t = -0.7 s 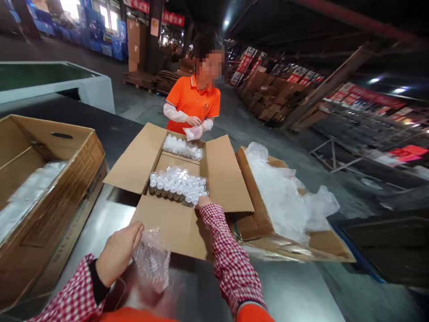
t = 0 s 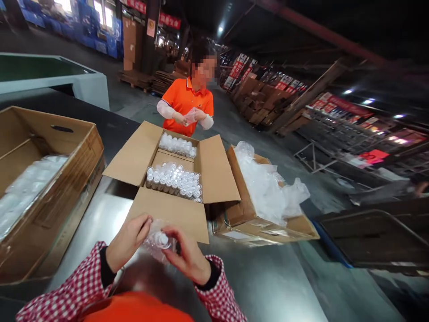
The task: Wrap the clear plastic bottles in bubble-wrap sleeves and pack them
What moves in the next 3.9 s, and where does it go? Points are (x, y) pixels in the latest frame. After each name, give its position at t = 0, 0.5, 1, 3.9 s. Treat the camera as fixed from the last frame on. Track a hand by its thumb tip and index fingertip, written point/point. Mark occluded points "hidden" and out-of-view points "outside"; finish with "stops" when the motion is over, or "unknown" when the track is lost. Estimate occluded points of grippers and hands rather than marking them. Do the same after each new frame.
bubble-wrap sleeve: (157, 240) (159, 265) (154, 268) hidden
clear plastic bottle: (162, 240) (159, 262) (148, 267) hidden
left hand: (153, 221)/(152, 230) (160, 243)/(160, 252) (129, 264)/(136, 242) unknown
right hand: (164, 252)/(162, 235) (166, 264)/(160, 259) (150, 269)/(151, 252) (164, 193)/(164, 201)

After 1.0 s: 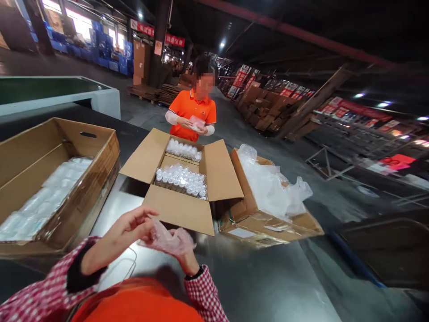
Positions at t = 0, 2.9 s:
right hand: (163, 244)/(163, 234) (175, 183)/(174, 190)

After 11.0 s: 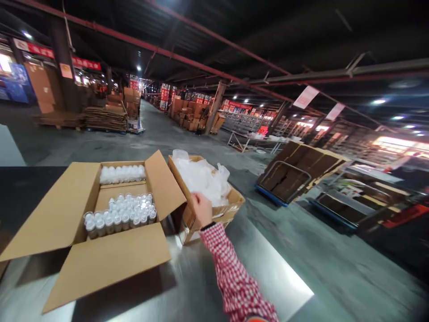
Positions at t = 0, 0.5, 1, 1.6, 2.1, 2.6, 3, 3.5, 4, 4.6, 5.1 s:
bubble-wrap sleeve: hidden (200, 188) (126, 277) (76, 299) (79, 283) (74, 263) (82, 290) outside outside (90, 311) (80, 306)
clear plastic bottle: hidden hidden hidden hidden hidden (144, 213) (91, 270) outside outside outside outside
right hand: (189, 199)/(186, 198) (195, 184)/(195, 185) unknown

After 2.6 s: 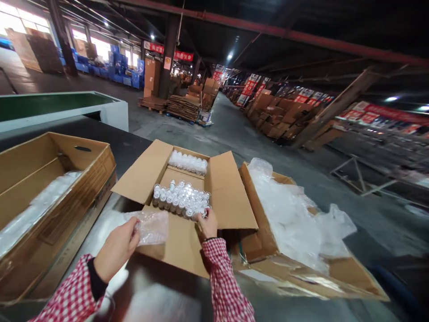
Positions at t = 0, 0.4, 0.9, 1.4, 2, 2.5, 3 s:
bubble-wrap sleeve: (149, 228) (151, 259) (134, 312) outside (162, 299) (151, 277) outside
clear plastic bottle: (203, 213) (163, 251) (139, 304) outside outside (145, 306) outside
left hand: (139, 228)/(140, 228) (149, 232)/(146, 244) (156, 265)/(150, 282) (153, 273)/(140, 292) (154, 262)/(155, 263) (141, 294)/(135, 230) outside/(123, 318)
right hand: (199, 213)/(202, 209) (171, 258)/(177, 238) (136, 292)/(132, 292) unknown

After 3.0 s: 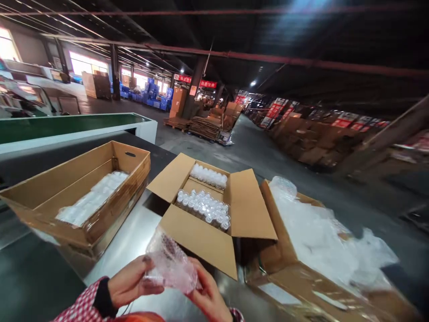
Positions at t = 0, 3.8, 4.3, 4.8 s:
left hand: (160, 259)/(167, 263) (110, 173)/(106, 173) unknown

